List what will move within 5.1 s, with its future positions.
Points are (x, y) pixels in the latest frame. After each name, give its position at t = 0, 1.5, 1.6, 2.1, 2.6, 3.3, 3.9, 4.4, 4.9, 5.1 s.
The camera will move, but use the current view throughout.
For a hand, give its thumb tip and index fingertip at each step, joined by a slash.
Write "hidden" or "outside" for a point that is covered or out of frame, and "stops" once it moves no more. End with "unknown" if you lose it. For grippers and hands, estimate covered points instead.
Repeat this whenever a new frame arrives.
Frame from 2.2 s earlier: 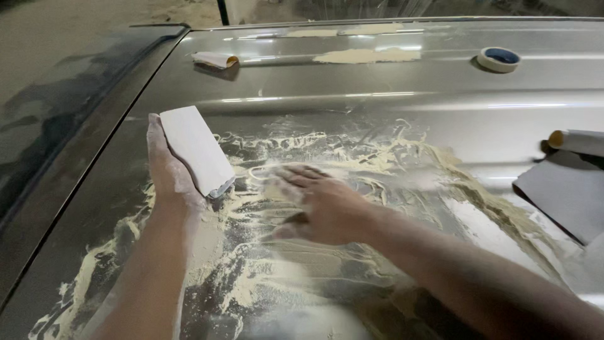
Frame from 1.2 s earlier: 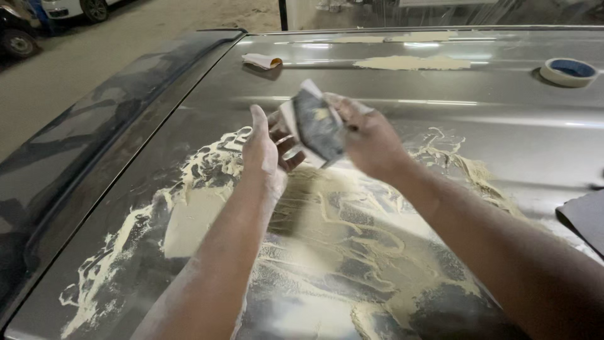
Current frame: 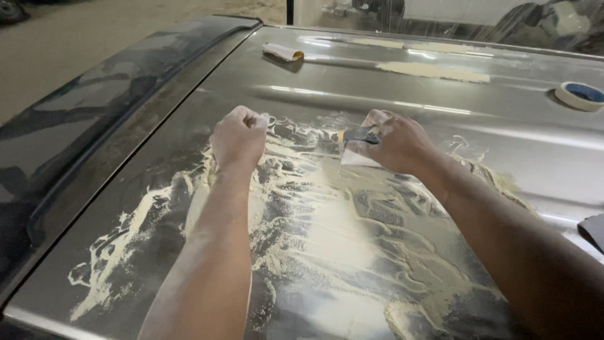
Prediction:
sanding block wrapped in white sandpaper: (366, 146) (335, 154) (338, 137) (333, 154) (334, 139) (339, 142) (340, 136) (333, 152) (333, 141) (338, 137)
left hand: (264, 117)/(259, 126) (275, 118)/(268, 123) (277, 119)/(269, 125) (276, 117)/(269, 123) (279, 120)/(271, 126) (280, 122)/(274, 128) (292, 127)/(288, 129) stops
right hand: (347, 146)/(368, 121) (314, 156)/(337, 141) (320, 142)/(341, 119) (308, 153)/(324, 125) (319, 139)/(344, 138) (332, 139)/(356, 143) (326, 136)/(350, 130) (315, 144)/(341, 134) (325, 140)/(344, 139) (323, 141)/(352, 134)

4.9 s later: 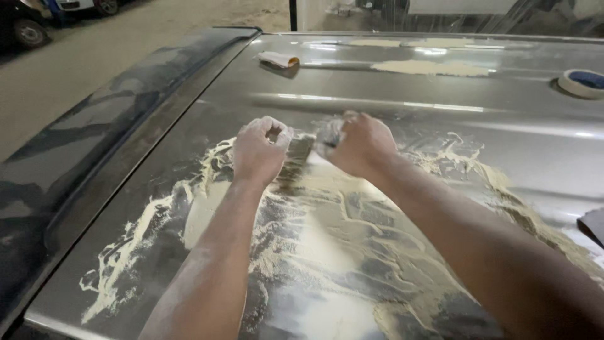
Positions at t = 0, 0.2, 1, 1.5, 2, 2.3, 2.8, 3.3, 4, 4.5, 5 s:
sanding block wrapped in white sandpaper: (330, 144) (335, 140) (350, 147) (329, 143) (321, 142) (360, 144) (378, 146) (327, 141) (326, 141) (360, 145) (319, 138)
left hand: (289, 131)/(284, 136) (289, 128)/(284, 134) (272, 126)/(270, 130) (280, 125)/(279, 129) (272, 124)/(271, 125) (288, 116)/(286, 117) (214, 103)/(226, 104) (262, 109)/(254, 100) (256, 108)/(250, 100) (246, 107)/(239, 102) (275, 110)/(271, 105)
right hand: (322, 143)/(342, 141) (320, 145)/(350, 136) (336, 151)/(349, 126) (306, 148)/(319, 117) (305, 146)/(320, 124) (339, 155)/(356, 125) (363, 152)/(382, 124) (311, 147)/(325, 125) (307, 145)/(324, 121) (342, 157)/(359, 128) (301, 150)/(326, 128)

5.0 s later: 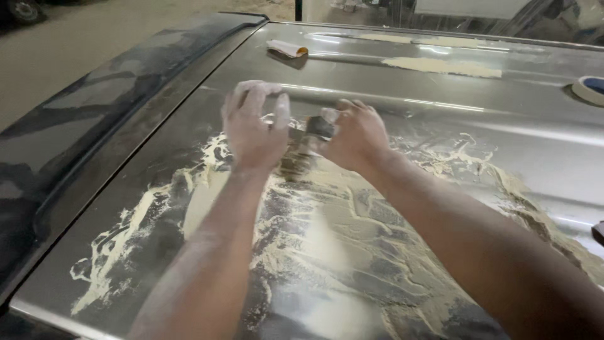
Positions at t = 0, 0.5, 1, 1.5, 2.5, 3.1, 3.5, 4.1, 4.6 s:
sanding block wrapped in white sandpaper: (326, 131) (324, 131) (320, 129) (337, 143) (336, 165) (326, 154) (331, 149) (334, 156) (339, 154)
left hand: (283, 99)/(278, 94) (298, 102)/(292, 95) (296, 108)/(293, 100) (276, 103)/(272, 96) (289, 105)/(285, 99) (291, 105)/(287, 100) (280, 105)/(276, 98) stops
right hand: (307, 143)/(332, 121) (308, 150)/(336, 117) (314, 142)/(326, 109) (318, 150)/(335, 118) (318, 187)/(351, 136) (306, 171)/(341, 157) (313, 151)/(343, 140) (315, 171)/(354, 154) (316, 167)/(349, 135)

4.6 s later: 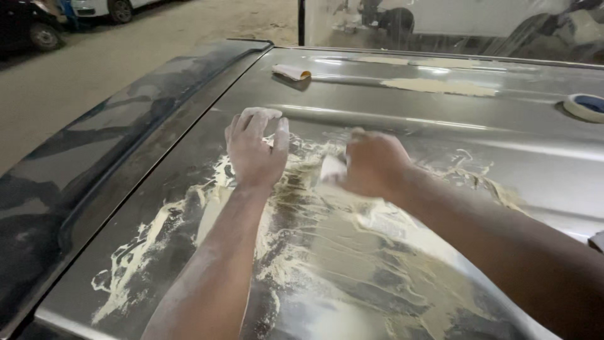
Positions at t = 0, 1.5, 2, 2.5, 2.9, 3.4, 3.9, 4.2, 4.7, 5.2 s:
sanding block wrapped in white sandpaper: (342, 170) (429, 156) (424, 156) (424, 155) (421, 157) (419, 161) (405, 190) (401, 172) (417, 186) (391, 182)
left hand: (285, 122)/(282, 117) (427, 230)/(379, 179) (361, 202)/(322, 167) (451, 242)/(397, 184) (298, 177)/(311, 208) (319, 195)/(306, 154) (293, 174)/(283, 170) (303, 175)/(296, 173) (315, 174)/(306, 174) (311, 180)/(303, 174)
right hand: (320, 183)/(352, 152) (435, 117)/(413, 132) (432, 116)/(409, 132) (429, 113)/(404, 130) (428, 118)/(408, 130) (409, 136)/(409, 141) (386, 197)/(401, 172) (380, 178)/(407, 166) (389, 189)/(410, 172) (372, 188)/(385, 163)

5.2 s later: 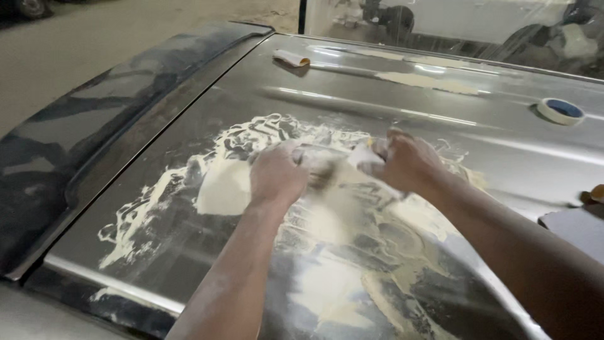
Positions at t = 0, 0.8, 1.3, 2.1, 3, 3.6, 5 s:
sanding block wrapped in white sandpaper: (377, 167) (354, 154) (335, 165) (370, 174) (352, 172) (398, 176) (395, 178)
left hand: (304, 159)/(297, 155) (300, 151)/(294, 152) (297, 145)/(292, 147) (291, 147)/(285, 143) (296, 145)/(289, 141) (296, 157)/(283, 148) (324, 193)/(290, 158)
right hand: (359, 171)/(373, 149) (338, 159)/(351, 140) (318, 174)/(328, 157) (359, 193)/(359, 164) (343, 194)/(343, 161) (391, 199)/(392, 166) (381, 197)/(393, 151)

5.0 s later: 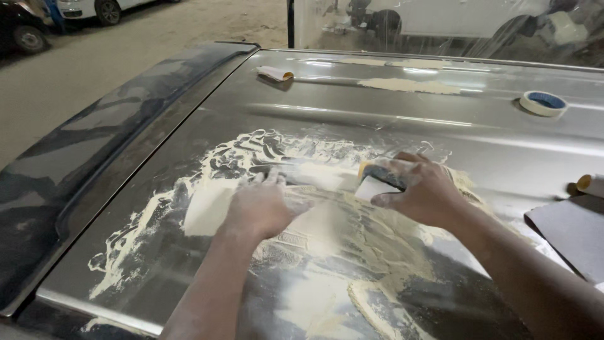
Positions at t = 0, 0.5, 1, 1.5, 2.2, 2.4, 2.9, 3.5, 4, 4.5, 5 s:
sanding block wrapped in white sandpaper: (383, 183) (334, 172) (386, 180) (368, 175) (356, 173) (371, 175) (375, 173) (309, 158) (336, 149) (338, 152) (337, 156)
left hand: (313, 204)/(278, 171) (287, 208)/(261, 184) (305, 210)/(267, 177) (296, 218)/(266, 184) (284, 213)/(254, 206) (295, 211)/(261, 181) (269, 200)/(239, 186) (276, 203)/(245, 183) (275, 208)/(250, 195) (276, 204)/(245, 180) (279, 206)/(244, 181)
right hand: (371, 203)/(380, 157) (329, 190)/(330, 165) (378, 204)/(381, 182) (362, 199)/(359, 177) (357, 198)/(354, 177) (365, 198)/(363, 178) (371, 196)/(369, 174) (295, 155)/(303, 144) (308, 141)/(318, 120) (309, 148)/(322, 126) (315, 154)/(327, 132)

